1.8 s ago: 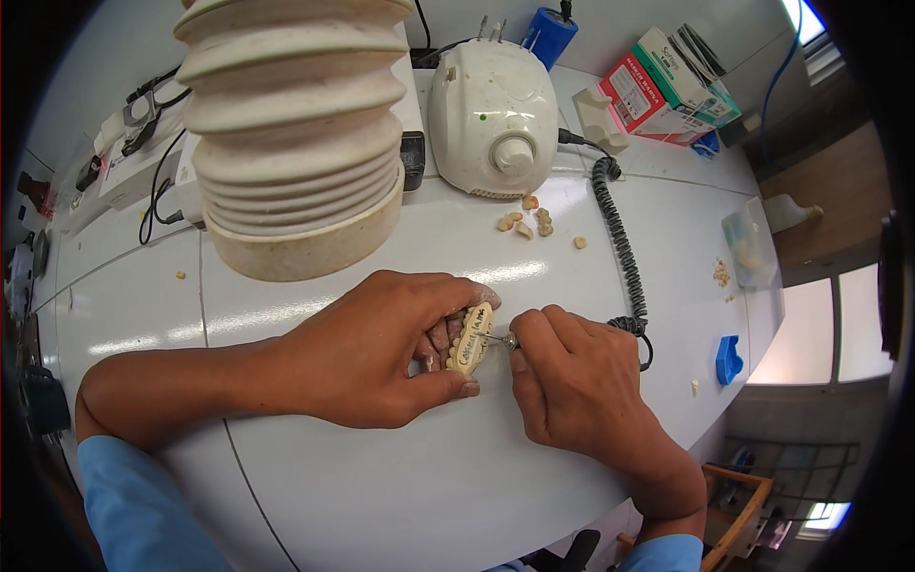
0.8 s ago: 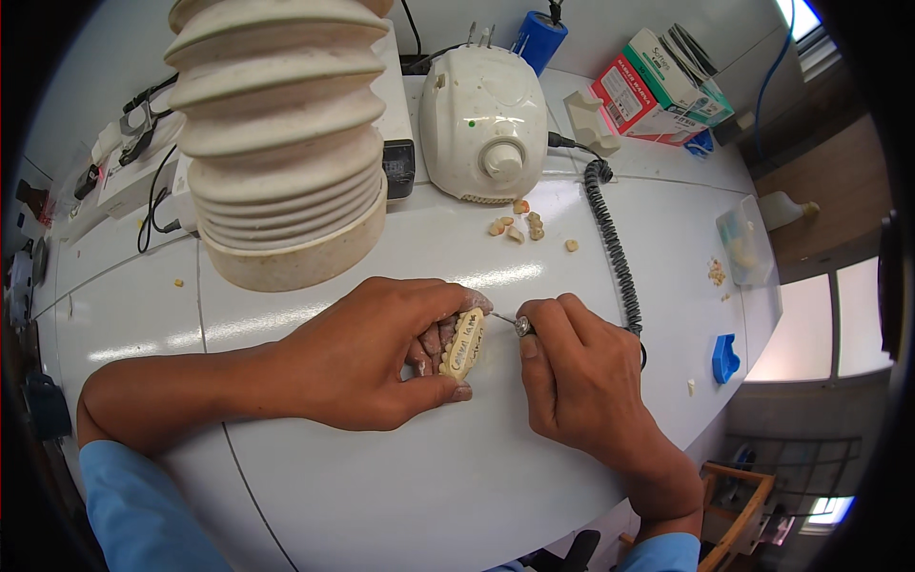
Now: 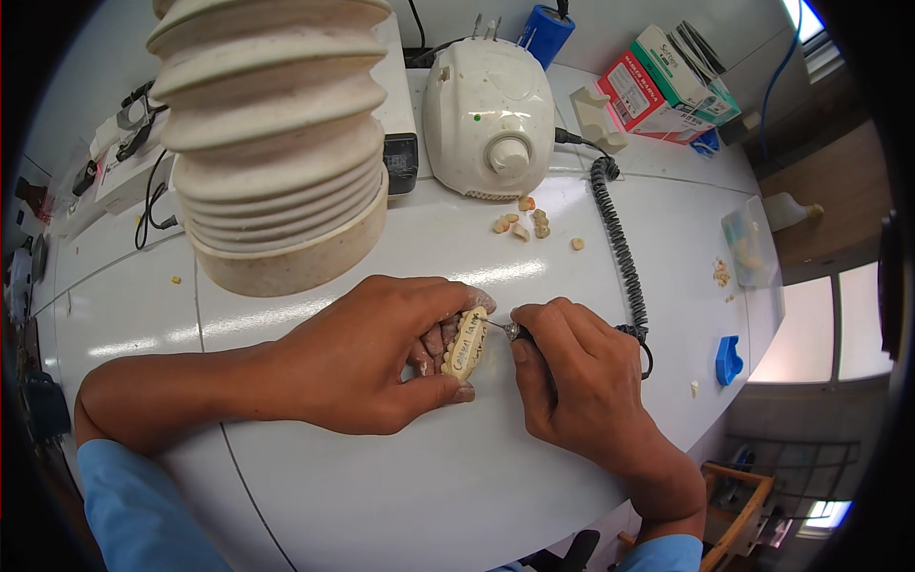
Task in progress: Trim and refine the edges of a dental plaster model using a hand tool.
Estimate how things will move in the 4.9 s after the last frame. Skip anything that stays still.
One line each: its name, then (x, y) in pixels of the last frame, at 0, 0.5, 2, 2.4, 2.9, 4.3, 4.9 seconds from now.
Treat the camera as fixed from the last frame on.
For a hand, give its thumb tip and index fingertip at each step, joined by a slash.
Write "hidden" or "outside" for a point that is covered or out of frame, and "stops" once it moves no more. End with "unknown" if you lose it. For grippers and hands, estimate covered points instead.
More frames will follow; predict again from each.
black rotary handpiece with coiled cord: (520, 333) (518, 337) (519, 339) (511, 359) (510, 357) hidden (510, 365)
right hand: (518, 345)/(525, 334) (518, 344)/(526, 335) (518, 351)/(526, 338) (512, 365)/(519, 349) (511, 371)/(516, 351) unknown

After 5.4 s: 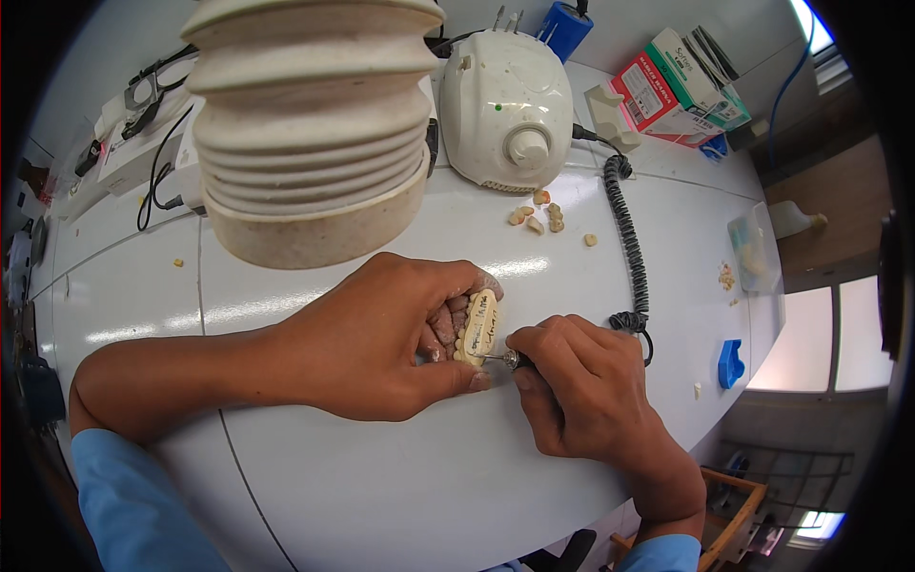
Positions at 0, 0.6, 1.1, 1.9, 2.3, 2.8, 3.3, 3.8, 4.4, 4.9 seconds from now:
black rotary handpiece with coiled cord: (520, 359) (520, 360) (523, 355) (522, 353) (521, 354) (520, 355) (524, 349) (525, 344) (537, 330) (537, 327)
right hand: (519, 372)/(522, 352) (520, 372)/(523, 352) (519, 372)/(522, 352) (520, 369)/(523, 350) (518, 366)/(526, 349) (518, 362)/(526, 344) (523, 353)/(530, 339) (525, 348)/(532, 335) stops

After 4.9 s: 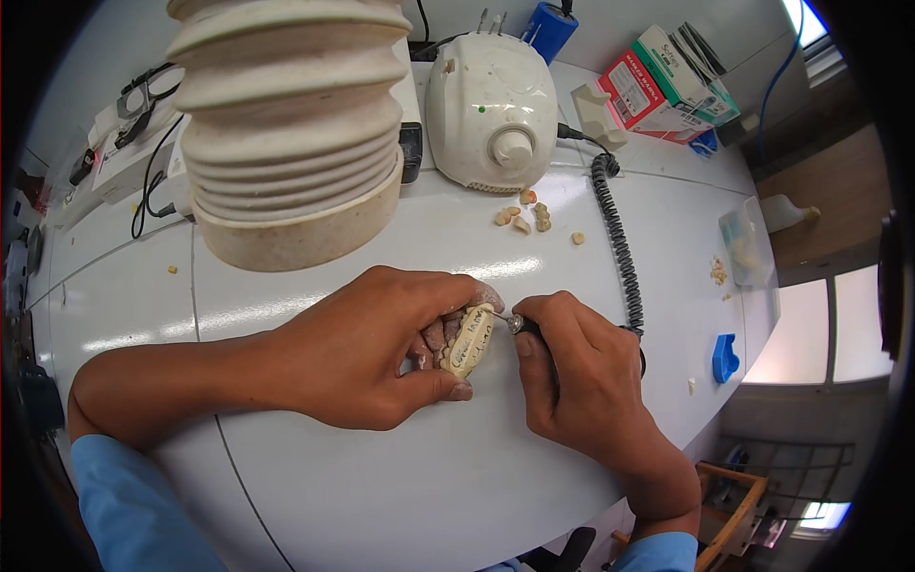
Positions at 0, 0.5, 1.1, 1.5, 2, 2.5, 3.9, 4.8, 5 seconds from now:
black rotary handpiece with coiled cord: (526, 326) (520, 335) (517, 344) (524, 331) (516, 346) (511, 361) (521, 345) (547, 335) (543, 333)
left hand: (457, 394)/(490, 310) (454, 390)/(489, 309) (453, 395)/(489, 310) (452, 399)/(492, 317) (454, 397)/(493, 312) (453, 395)/(494, 310) (453, 397)/(498, 312) (461, 384)/(504, 298) (461, 387)/(499, 296)
right hand: (519, 344)/(526, 329) (514, 352)/(523, 337) (515, 347)/(523, 334) (519, 344)/(525, 330) (515, 353)/(523, 337) (511, 364)/(516, 346) (512, 365)/(519, 345) (536, 344)/(536, 323) (534, 343)/(533, 322)

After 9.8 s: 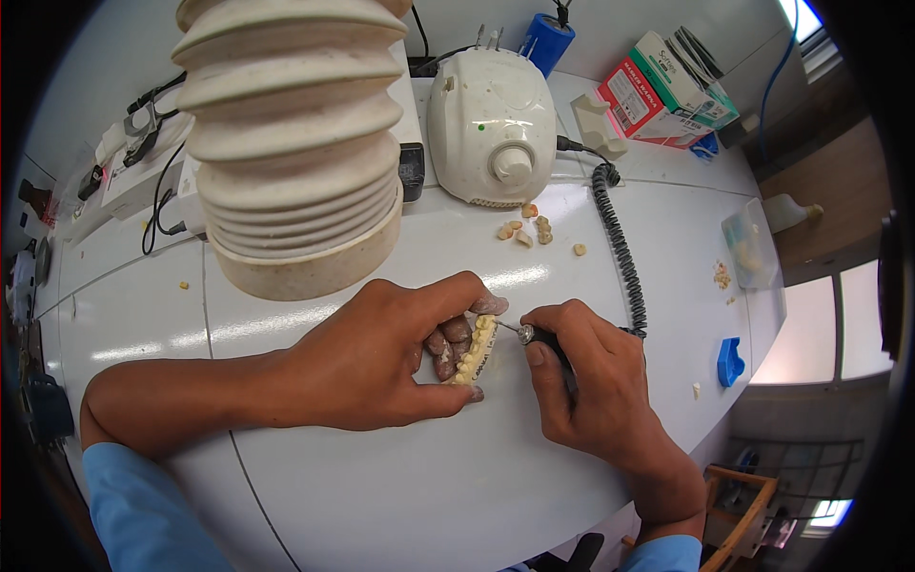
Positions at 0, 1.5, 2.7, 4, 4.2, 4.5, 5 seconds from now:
black rotary handpiece with coiled cord: (542, 337) (532, 354) (531, 355) (544, 339) (542, 338) (541, 341) (536, 346)
right hand: (531, 345)/(534, 328) (521, 366)/(525, 345) (521, 364)/(525, 345) (534, 346)/(533, 331) (532, 345)/(532, 332) (528, 348)/(530, 334) (523, 354)/(528, 339)

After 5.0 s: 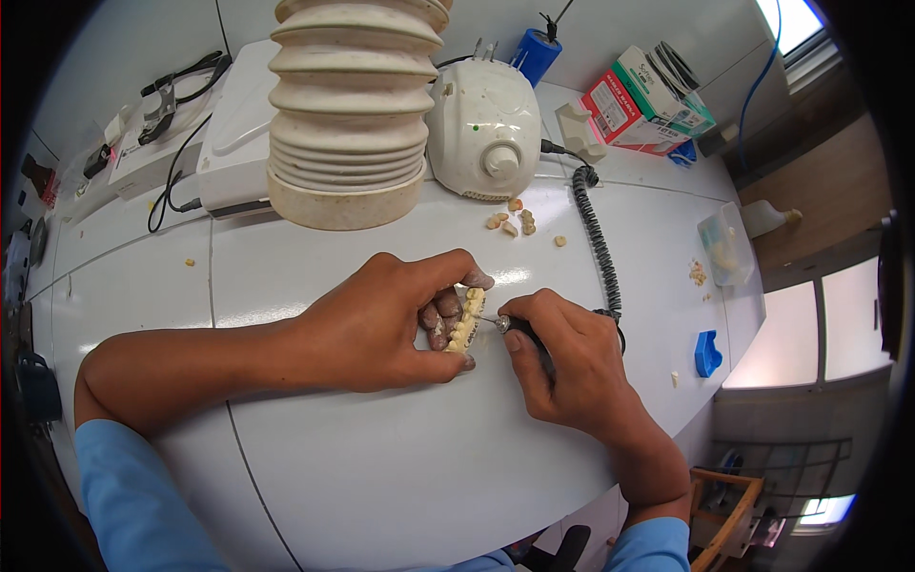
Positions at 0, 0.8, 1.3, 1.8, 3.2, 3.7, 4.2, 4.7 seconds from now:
black rotary handpiece with coiled cord: (520, 327) (517, 336) (514, 339) (513, 338) (517, 339) (522, 335) (515, 344) (513, 346)
right hand: (508, 335)/(513, 320) (506, 346)/(508, 331) (507, 347)/(510, 332) (504, 350)/(507, 336) (511, 346)/(509, 329) (512, 344)/(511, 325) (517, 351)/(505, 329) (506, 355)/(506, 336)

